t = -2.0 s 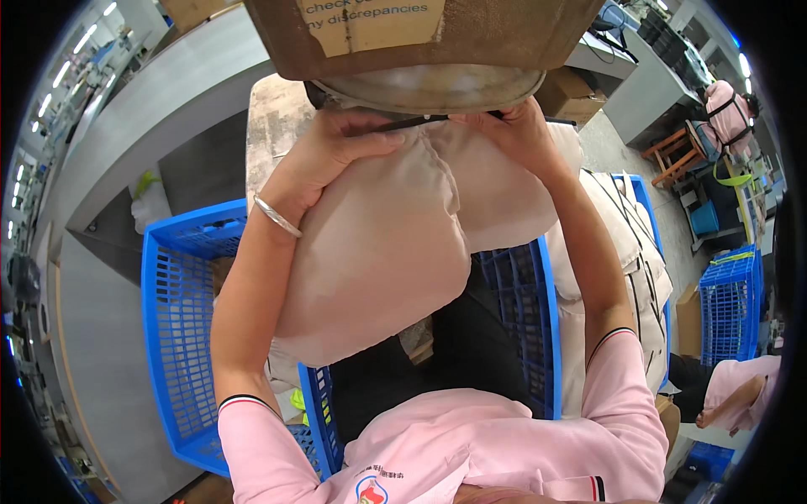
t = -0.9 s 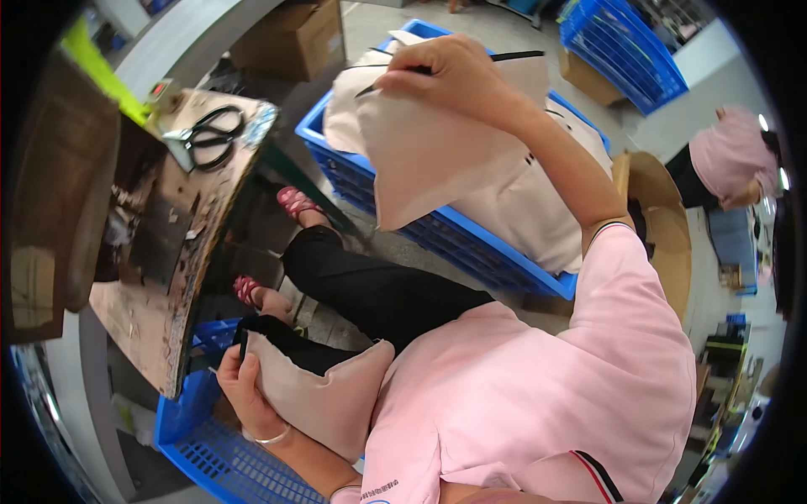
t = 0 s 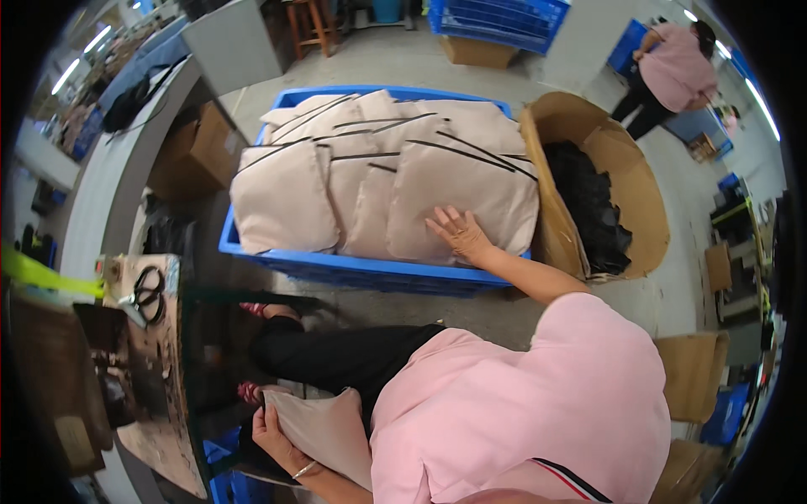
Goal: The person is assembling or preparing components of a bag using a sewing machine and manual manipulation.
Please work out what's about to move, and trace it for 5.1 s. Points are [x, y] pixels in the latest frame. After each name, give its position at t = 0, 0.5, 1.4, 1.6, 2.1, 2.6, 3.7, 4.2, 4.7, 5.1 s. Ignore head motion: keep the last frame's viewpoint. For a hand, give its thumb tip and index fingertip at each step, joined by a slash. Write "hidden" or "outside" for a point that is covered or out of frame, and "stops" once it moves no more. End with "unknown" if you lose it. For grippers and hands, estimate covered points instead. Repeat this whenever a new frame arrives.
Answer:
beige fabric panel with black trim: [325, 431] [322, 408] [364, 461] [355, 461] [340, 400] [353, 387] [213, 370] [181, 363] [175, 365] [245, 251]
beige fabric panel with black trim: hidden [255, 491] outside outside outside outside [222, 454] [199, 452] [195, 452] [236, 455]
left hand: [267, 406]/[268, 403] [273, 370]/[263, 363] [426, 496]/[429, 490] [415, 498]/[414, 492] [364, 494]/[366, 491] [389, 495]/[386, 495] [174, 417]/[171, 411] [139, 407]/[132, 391] [133, 412]/[125, 397] [187, 436]/[189, 428]
right hand: [447, 249]/[428, 220] [325, 349]/[304, 340] [353, 440]/[334, 436] [340, 428]/[299, 443] [339, 322]/[304, 304] [346, 263]/[325, 249] [164, 359]/[155, 353] [139, 355]/[138, 350] [131, 351]/[129, 350] [189, 216]/[195, 209]

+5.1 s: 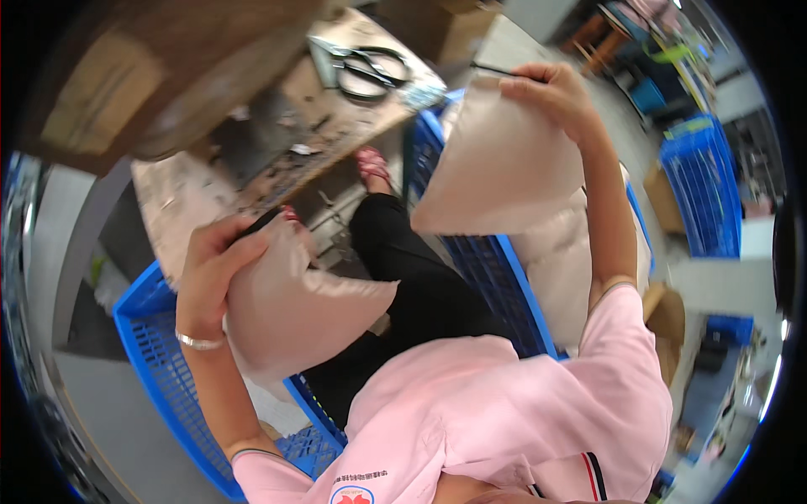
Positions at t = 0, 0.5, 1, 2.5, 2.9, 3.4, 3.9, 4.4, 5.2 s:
beige fabric panel with black trim: [504, 164] [568, 223] [595, 252] hidden hidden hidden hidden hidden hidden
beige fabric panel with black trim: [300, 309] [365, 348] [340, 368] [398, 346] [400, 384] [444, 291] [405, 163] [371, 156] [435, 122]
beige fabric panel with black trim: hidden hidden hidden [226, 329] [371, 463] [340, 391] [288, 303] [275, 266] [276, 286]
left hand: [259, 238]/[266, 228] [336, 270]/[339, 262] [307, 295]/[307, 289] [297, 387]/[287, 381] [349, 434]/[344, 421] [373, 346]/[370, 334] [279, 195]/[267, 180] [247, 150]/[242, 133] [249, 198]/[243, 188]
right hand: [504, 86]/[505, 85] [587, 175]/[594, 173] [634, 195]/[643, 195] [468, 290]/[471, 287] [454, 340]/[434, 331] [467, 245]/[453, 171] [322, 165]/[316, 140] [283, 124]/[266, 100] [385, 87]/[386, 78]

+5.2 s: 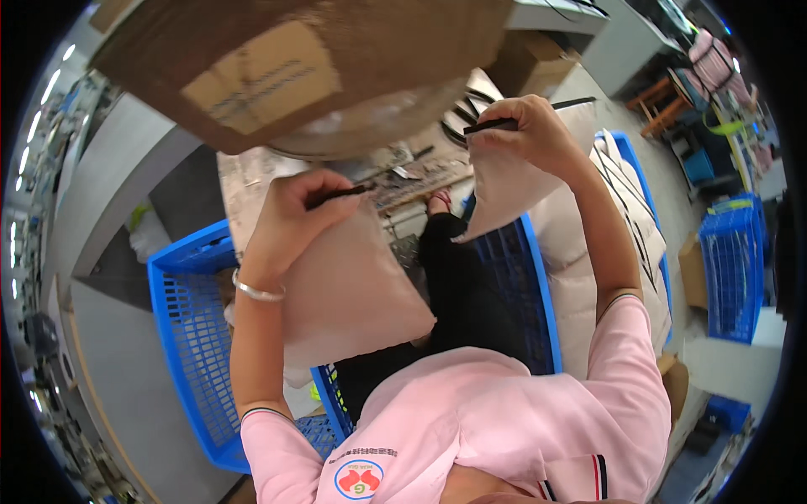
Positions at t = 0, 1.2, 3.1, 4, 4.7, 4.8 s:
beige fabric panel with black trim: [347, 283] [437, 296] [459, 186] [556, 214] hidden hidden
beige fabric panel with black trim: hidden [279, 296] [326, 254] [422, 287] [481, 257] [474, 248]
beige fabric panel with black trim: hidden hidden hidden [301, 348] [360, 353] [358, 355]
left hand: [349, 202]/[342, 190] [373, 274]/[371, 260] [359, 160]/[351, 132] [482, 203]/[466, 187] [369, 284]/[365, 272] [370, 285]/[364, 270]
right hand: [485, 134]/[486, 125] [495, 279]/[492, 282] [415, 123]/[404, 111] [596, 195]/[592, 176] [466, 213]/[465, 200] [477, 196]/[476, 183]

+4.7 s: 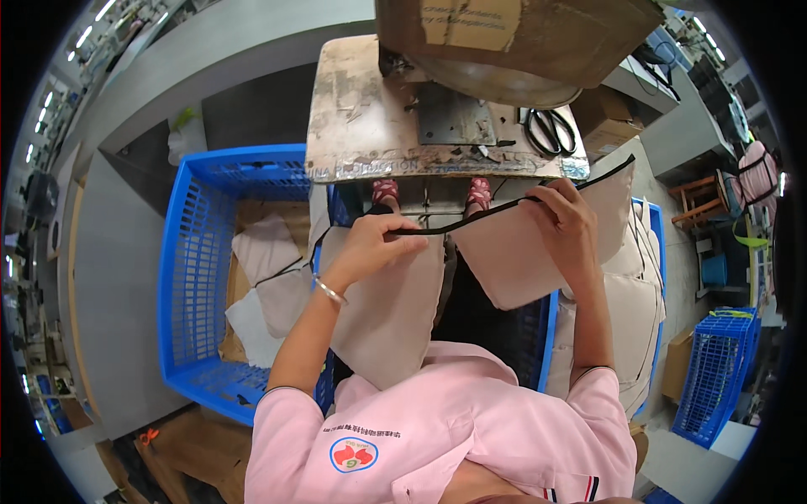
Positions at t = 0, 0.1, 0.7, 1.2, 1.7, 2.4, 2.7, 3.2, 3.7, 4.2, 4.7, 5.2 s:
beige fabric panel with black trim: [530, 246] [530, 232] [538, 169] [542, 165] [643, 289] hidden hidden hidden hidden hidden hidden hidden
beige fabric panel with black trim: [385, 302] [389, 298] [405, 202] [410, 196] [427, 251] [457, 286] [471, 285] [509, 264] [544, 193] [545, 175] [543, 169] [644, 260]
beige fabric panel with black trim: hidden hidden hidden hidden hidden [307, 211] [291, 211] [364, 323] [429, 252] [452, 231] [458, 228] [428, 231]
left hand: [420, 238]/[417, 229] [429, 234]/[424, 221] [456, 116]/[452, 86] [455, 109]/[446, 74] [448, 174]/[441, 169] [494, 219]/[486, 216] [373, 252]/[355, 254] [405, 259]/[406, 239] [459, 160]/[457, 146] [457, 117]/[454, 98] [460, 113]/[453, 89] [454, 157]/[454, 148]
right hand: [530, 203]/[533, 192] [545, 191]/[547, 181] [553, 115]/[554, 110] [565, 117]/[566, 110] [688, 226]/[691, 226] [446, 256]/[446, 237] [461, 257]/[461, 239] [511, 236]/[503, 215] [572, 163]/[572, 139] [560, 128]/[556, 109] [564, 125]/[561, 103] [681, 217]/[685, 207]

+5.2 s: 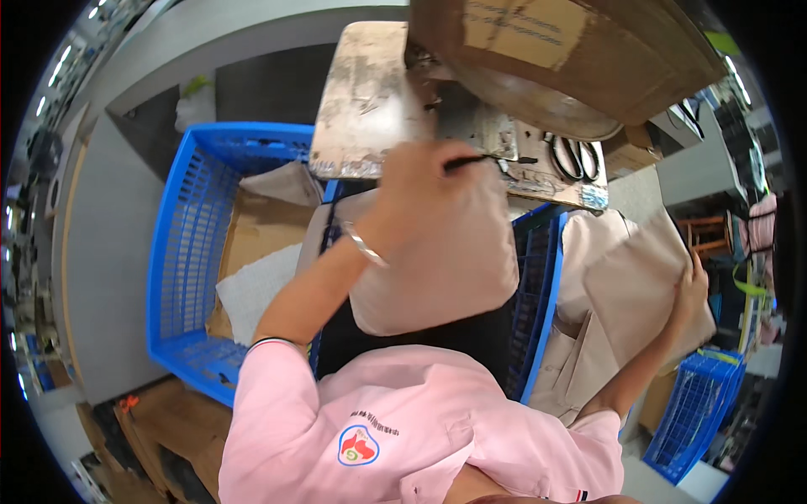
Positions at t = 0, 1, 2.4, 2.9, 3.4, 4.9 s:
beige fabric panel with black trim: [435, 252] [527, 299] [581, 194] [630, 241] [594, 290] hidden
beige fabric panel with black trim: hidden [358, 291] [428, 222] [431, 233] [427, 296] [541, 284]
beige fabric panel with black trim: hidden hidden hidden hidden [314, 282] [381, 302]
left hand: [472, 169]/[473, 158] [440, 251]/[433, 227] [485, 108]/[484, 97] [420, 106]/[425, 110] [539, 261]/[532, 247] [439, 245]/[441, 230]
right hand: [688, 260]/[693, 251] [530, 245]/[529, 231] [592, 146]/[592, 133] [670, 213]/[674, 208] [505, 314]/[501, 290] [543, 253]/[538, 238]

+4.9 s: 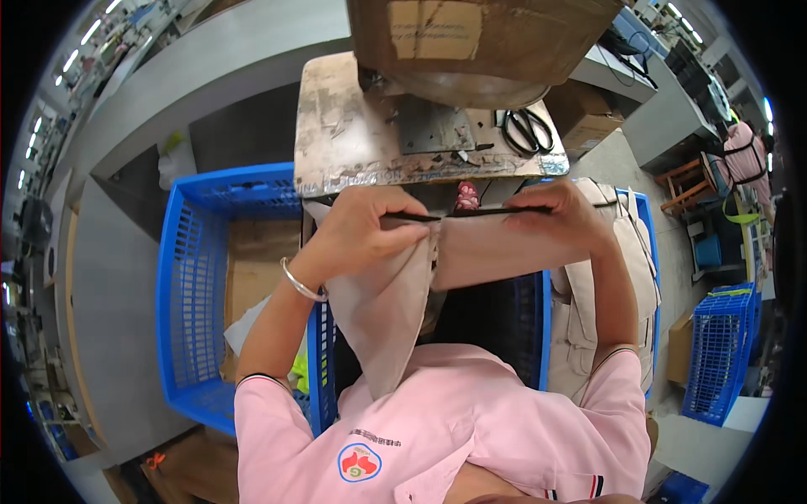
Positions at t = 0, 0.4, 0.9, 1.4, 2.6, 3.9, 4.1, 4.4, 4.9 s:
beige fabric panel with black trim: [517, 246] [529, 181] [526, 163] [525, 164] [583, 256] hidden hidden hidden hidden
beige fabric panel with black trim: [378, 296] [429, 239] [438, 245] [442, 240] [469, 271] [522, 179] [522, 176] [523, 172] [616, 208]
beige fabric panel with black trim: hidden hidden hidden hidden [316, 257] [370, 178] [370, 176] [377, 172] [328, 207]
left hand: [419, 234]/[418, 221] [442, 146]/[438, 137] [437, 131]/[429, 100] [430, 125]/[423, 100] [411, 255]/[409, 219] [439, 144]/[439, 117] [439, 144]/[434, 110] [432, 139]/[430, 102] [372, 166]/[363, 164]
right hand: [514, 222]/[508, 210] [521, 146]/[522, 145] [512, 129]/[503, 119] [521, 124]/[512, 116] [452, 236]/[454, 221] [537, 117]/[534, 108] [533, 114]/[531, 104] [539, 110]/[536, 100] [649, 172]/[651, 169]

